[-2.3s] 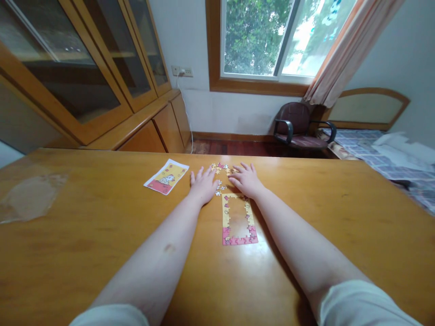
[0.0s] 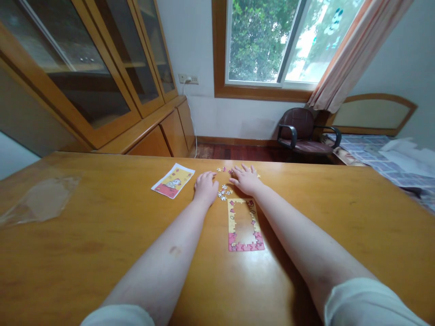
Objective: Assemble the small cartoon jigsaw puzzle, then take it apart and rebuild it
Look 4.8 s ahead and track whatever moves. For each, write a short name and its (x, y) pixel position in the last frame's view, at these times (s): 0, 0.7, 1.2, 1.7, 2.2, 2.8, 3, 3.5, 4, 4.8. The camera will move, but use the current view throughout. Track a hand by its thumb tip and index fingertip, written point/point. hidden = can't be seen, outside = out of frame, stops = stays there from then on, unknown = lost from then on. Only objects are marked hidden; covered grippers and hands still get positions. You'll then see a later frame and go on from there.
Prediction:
bunch of yellow puzzle pieces: (256, 174) (256, 174) (256, 174) (256, 174) (256, 174) (250, 174) (247, 173) (232, 169) (237, 174) (237, 174)
bunch of pink puzzle pieces: hidden hidden hidden hidden (246, 192) (259, 195) stops
left hand: (214, 181)/(216, 175) (211, 181)/(212, 175) (221, 183)/(221, 175) (214, 182)/(219, 175) (231, 194)/(234, 193) (228, 188)/(230, 188) (228, 188)/(230, 188) (227, 186)/(230, 185) (221, 181)/(224, 181) (271, 286)/(272, 249)
right hand: (230, 179)/(232, 170) (217, 176)/(218, 169) (223, 183)/(222, 174) (218, 182)/(220, 171) (245, 198)/(239, 190) (255, 177)/(255, 167) (243, 176)/(245, 165) (227, 176)/(226, 164) (258, 193)/(252, 184) (256, 182)/(253, 175)

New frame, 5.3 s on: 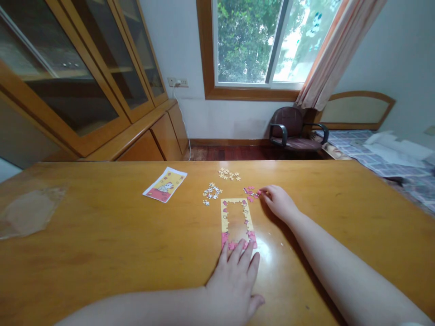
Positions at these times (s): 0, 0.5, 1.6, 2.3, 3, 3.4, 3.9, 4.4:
pink and white puzzle piece: hidden hidden (255, 193) (241, 220) (241, 220) (241, 217) (233, 220) (231, 223)
left hand: (263, 296)/(261, 253) (260, 283)/(259, 246) (261, 270)/(271, 263) (240, 220)/(242, 226) (242, 223)/(238, 232) (232, 214)/(233, 217) (226, 226)/(225, 217) (226, 231)/(225, 219)
right hand: (262, 194)/(260, 193) (259, 195)/(257, 194) (257, 195)/(257, 197) (250, 223)/(239, 218) (248, 227)/(241, 217) (248, 222)/(244, 217) (237, 223)/(237, 221) (233, 226)/(234, 223)

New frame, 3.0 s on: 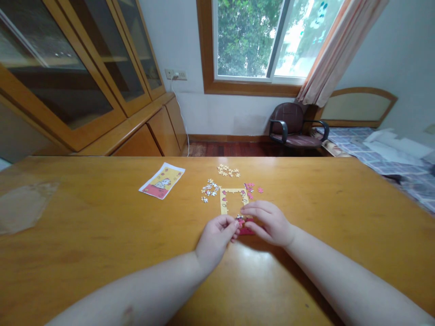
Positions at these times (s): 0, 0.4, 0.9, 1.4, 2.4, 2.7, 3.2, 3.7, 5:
pink and white puzzle piece: (240, 218) (241, 215) (232, 217) stops
left hand: (242, 221)/(237, 230) (231, 212)/(232, 215) (225, 224)/(224, 214) (225, 228)/(224, 217) (225, 229)/(224, 216) (225, 228)/(224, 217) (226, 228)/(224, 217) (222, 215)/(223, 213) (222, 214)/(223, 215)
right hand: (248, 225)/(241, 215) (247, 220)/(243, 215) (236, 220)/(236, 219) (232, 224)/(233, 221) (233, 223)/(233, 221) (234, 226)/(230, 223) (236, 221)/(232, 217) (261, 192)/(258, 192) (259, 190)/(257, 188)

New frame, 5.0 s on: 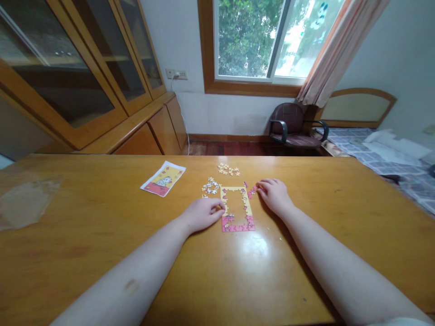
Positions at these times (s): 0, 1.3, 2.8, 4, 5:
pink puzzle piece: (257, 188) (246, 199) (237, 212) (247, 213) (233, 220)
left hand: (223, 212)/(223, 213) (226, 213)/(228, 204) (231, 217)/(231, 207) (223, 212)/(224, 203) (224, 211)/(225, 208)
right hand: (258, 188)/(257, 187) (247, 199)/(249, 199) (240, 213)/(239, 211) (247, 216)/(251, 213) (235, 225)/(233, 222)

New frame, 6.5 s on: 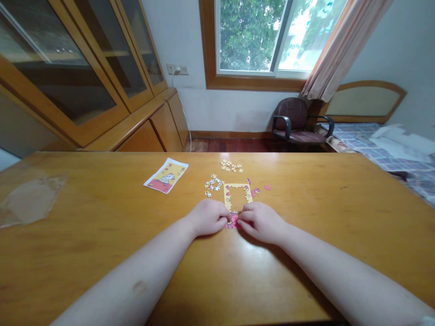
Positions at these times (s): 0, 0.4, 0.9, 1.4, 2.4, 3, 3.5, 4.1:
pink puzzle piece: (268, 187) (268, 187) (268, 187) (268, 187) (268, 192) (268, 195) (264, 199) (241, 213)
left hand: (225, 219)/(231, 223) (225, 219)/(232, 223) (224, 219)/(232, 223) (225, 219)/(231, 223) (224, 217)/(231, 221) (224, 217)/(231, 221) (225, 216)/(232, 219) (236, 216)/(236, 211)
right hand: (240, 222)/(242, 227) (239, 222)/(241, 227) (239, 222)/(240, 227) (239, 222)/(238, 226) (267, 194)/(269, 194) (269, 198)/(268, 198) (264, 203)/(265, 202) (240, 214)/(245, 211)

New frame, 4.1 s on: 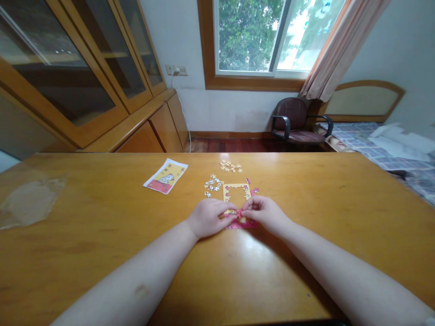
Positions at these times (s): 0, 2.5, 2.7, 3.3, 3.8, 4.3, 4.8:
pink puzzle piece: hidden hidden hidden hidden (255, 193) (257, 197) (246, 209)
left hand: (236, 216)/(236, 211) (234, 223)/(233, 220) (234, 223)/(233, 220) (233, 223)/(234, 220) (233, 222)/(235, 216) stops

